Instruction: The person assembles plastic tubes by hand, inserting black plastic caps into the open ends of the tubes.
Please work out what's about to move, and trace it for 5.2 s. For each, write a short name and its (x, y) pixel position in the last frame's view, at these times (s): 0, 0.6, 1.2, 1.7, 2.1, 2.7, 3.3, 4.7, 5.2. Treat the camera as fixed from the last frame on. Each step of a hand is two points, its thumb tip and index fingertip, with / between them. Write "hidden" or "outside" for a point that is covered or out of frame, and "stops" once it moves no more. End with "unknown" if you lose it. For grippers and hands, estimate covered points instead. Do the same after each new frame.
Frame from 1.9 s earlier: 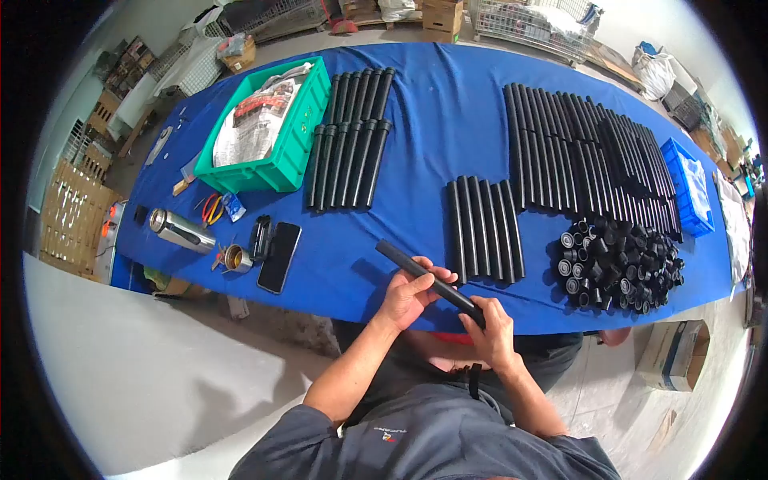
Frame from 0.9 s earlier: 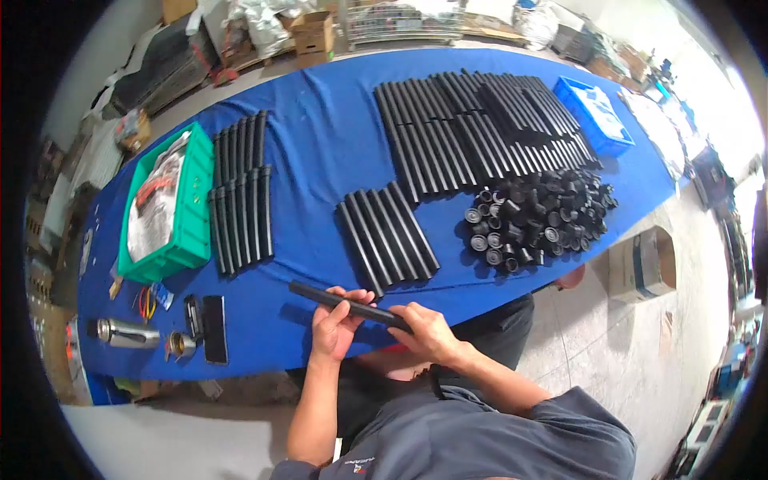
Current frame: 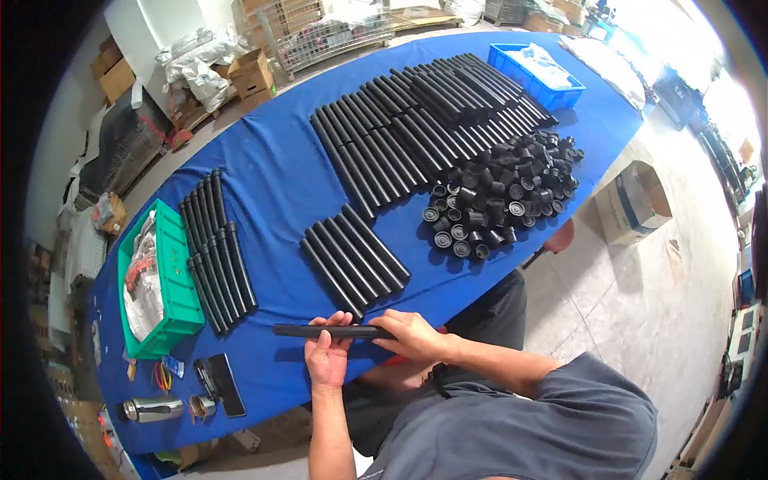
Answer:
black plastic tube with end cap: (336, 332) (337, 334) (335, 335) (336, 335) (337, 336) (336, 335) (343, 336) (229, 187) (227, 191)
left hand: (326, 332)/(322, 320) (323, 333)/(323, 321) (319, 334)/(320, 323) (321, 335)/(319, 323) (323, 336)/(321, 323) (327, 335)/(326, 322) (283, 342)/(261, 326) (234, 186)/(225, 174) (231, 193)/(224, 180)
right hand: (377, 346)/(373, 326) (379, 346)/(374, 327) (375, 346)/(374, 328) (380, 347)/(375, 330) (380, 349)/(378, 333) (376, 350)/(375, 333) (388, 333)/(378, 322) (328, 385)/(330, 375) (326, 383)/(320, 376)

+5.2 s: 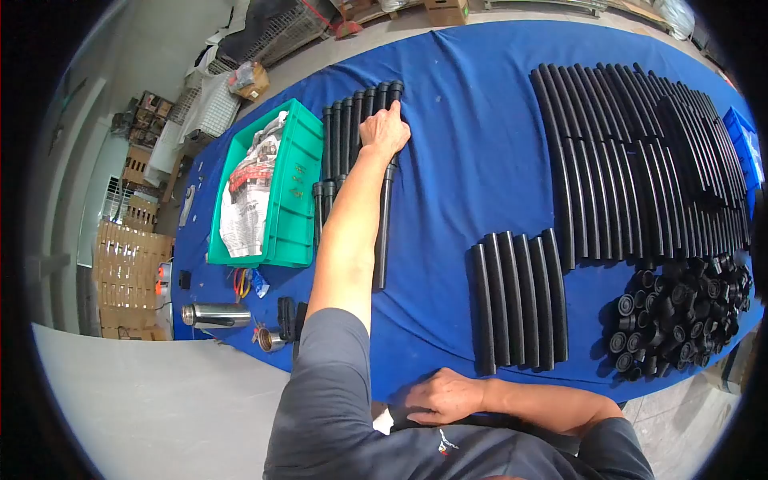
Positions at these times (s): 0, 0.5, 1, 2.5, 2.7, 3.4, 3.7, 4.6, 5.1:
black plastic tube: (485, 308) (485, 308) (485, 308) (464, 312) (464, 312) (464, 311) (456, 345) (476, 402) (446, 397)
black plastic cap: hidden hidden hidden hidden (601, 387) (583, 367) stops
left hand: (400, 124)/(394, 103) (409, 120)/(392, 101) (451, 280)/(441, 258) (472, 298)/(453, 274) (473, 297)/(456, 273) (471, 298)/(471, 278) (452, 317)/(449, 302) (457, 410)/(474, 389) (454, 414)/(463, 395)
right hand: (414, 418)/(413, 405) (415, 417)/(421, 405) (418, 424)/(426, 411) (660, 355)/(663, 341) (598, 401)/(607, 395) (518, 411)/(529, 404) (491, 402)/(492, 385) (491, 431)/(496, 405) (483, 441)/(491, 398)

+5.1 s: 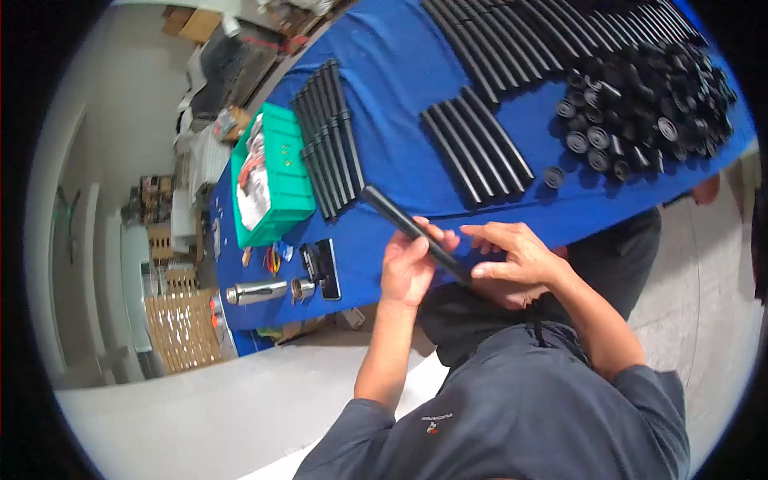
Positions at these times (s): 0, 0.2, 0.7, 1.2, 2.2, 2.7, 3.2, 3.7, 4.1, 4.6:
black plastic tube: (416, 234) (445, 243) (463, 241) (469, 239) (410, 223) (406, 220) (403, 220) (406, 220) (405, 219) (423, 225)
black plastic cap: (553, 178) (553, 178) (553, 178) (553, 178) (553, 178) (550, 183) (477, 231) (476, 231) (474, 229) (492, 236)
left hand: (424, 243)/(427, 224) (429, 235)/(435, 231) (460, 252)/(441, 231) (455, 251)/(454, 231) (420, 224)/(426, 211) (428, 228)/(419, 205) (423, 227)/(416, 210) (431, 223)/(423, 210) (433, 221)/(426, 212) (416, 226)/(420, 205)
right hand: (476, 277)/(465, 228) (478, 265)/(470, 224) (482, 255)/(476, 228) (487, 253)/(476, 223) (521, 217)/(530, 186) (550, 194)/(549, 167) (469, 245)/(468, 218) (470, 242)/(465, 216) (468, 241)/(464, 216) (481, 249)/(485, 224)

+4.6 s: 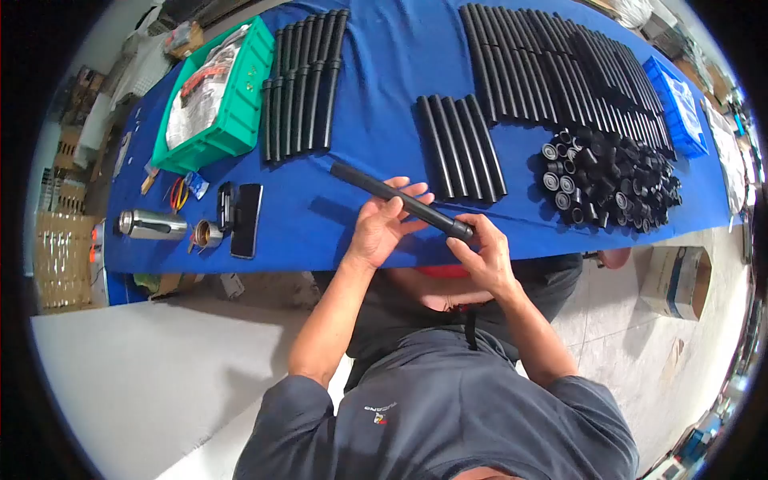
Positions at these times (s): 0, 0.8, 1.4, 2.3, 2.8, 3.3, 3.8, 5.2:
black plastic tube: (400, 199) (399, 204) (398, 210) (396, 210) (400, 207) (397, 206) (399, 206) (412, 209)
left hand: (396, 198)/(403, 179) (398, 205)/(401, 192) (399, 210)/(400, 196) (396, 210)/(400, 197) (402, 207)/(404, 194) (400, 203)/(402, 192) (399, 204)/(400, 194) (408, 207)/(410, 192)
right hand: (450, 241)/(459, 218) (446, 238)/(457, 217) (447, 232)/(451, 223) stops

